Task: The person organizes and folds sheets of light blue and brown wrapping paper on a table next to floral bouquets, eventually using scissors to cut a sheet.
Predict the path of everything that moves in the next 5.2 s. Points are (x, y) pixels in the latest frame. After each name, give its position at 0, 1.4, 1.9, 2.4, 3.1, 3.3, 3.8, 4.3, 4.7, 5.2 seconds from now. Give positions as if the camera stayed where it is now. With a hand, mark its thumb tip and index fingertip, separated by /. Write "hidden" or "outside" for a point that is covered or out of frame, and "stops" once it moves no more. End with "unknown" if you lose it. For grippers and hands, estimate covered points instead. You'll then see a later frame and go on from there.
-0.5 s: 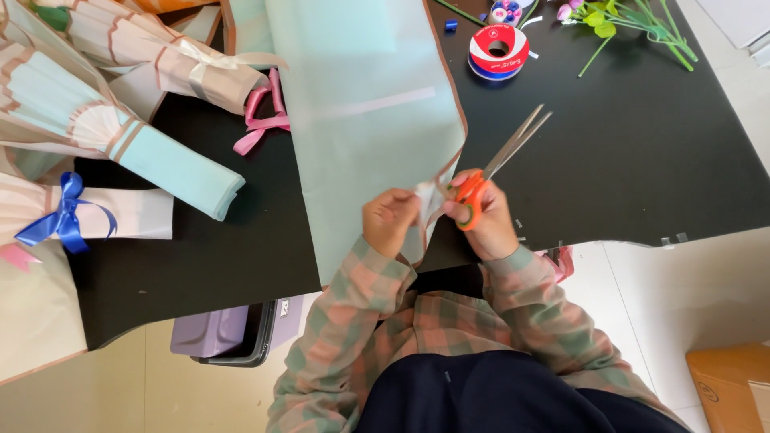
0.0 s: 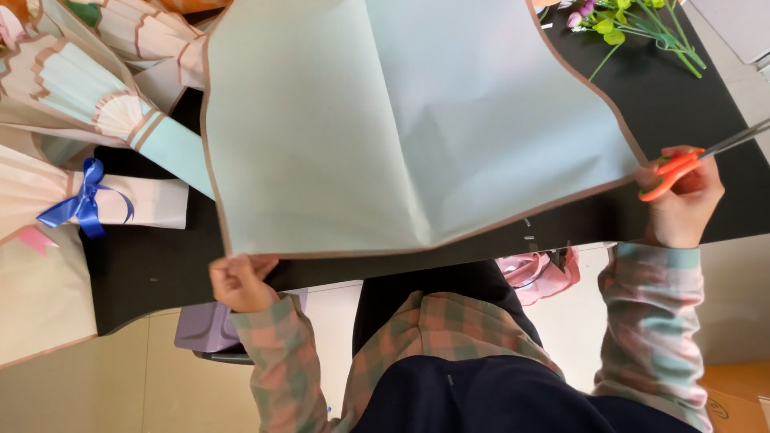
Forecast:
light blue wrapping paper sheet with brown border: (403, 120) (410, 164) (391, 152) (391, 139) (366, 164) (364, 203) (457, 241) (421, 176) (409, 192) (393, 191)
orange-handled scissors: (700, 154) (468, 197) (638, 147) (611, 135) (605, 142) (601, 146) (601, 146) (601, 146) (601, 146) hidden
left hand: (236, 258)/(235, 264) (424, 240)/(403, 199) (394, 239)/(402, 216) (441, 259)/(432, 232) (305, 283)/(320, 267) (252, 327)/(273, 307) (257, 300)/(280, 296) (224, 296)/(214, 292) (222, 308)/(212, 302) (230, 282)/(189, 256)
right hand: (638, 170)/(664, 154) (444, 237)/(447, 202) (599, 173)/(641, 157) (627, 160)/(643, 158) (553, 157)/(559, 74) (511, 140)/(501, 129) (691, 194)/(675, 170) (428, 58)/(449, 42) (472, 291)/(436, 229) (515, 170)/(507, 166)

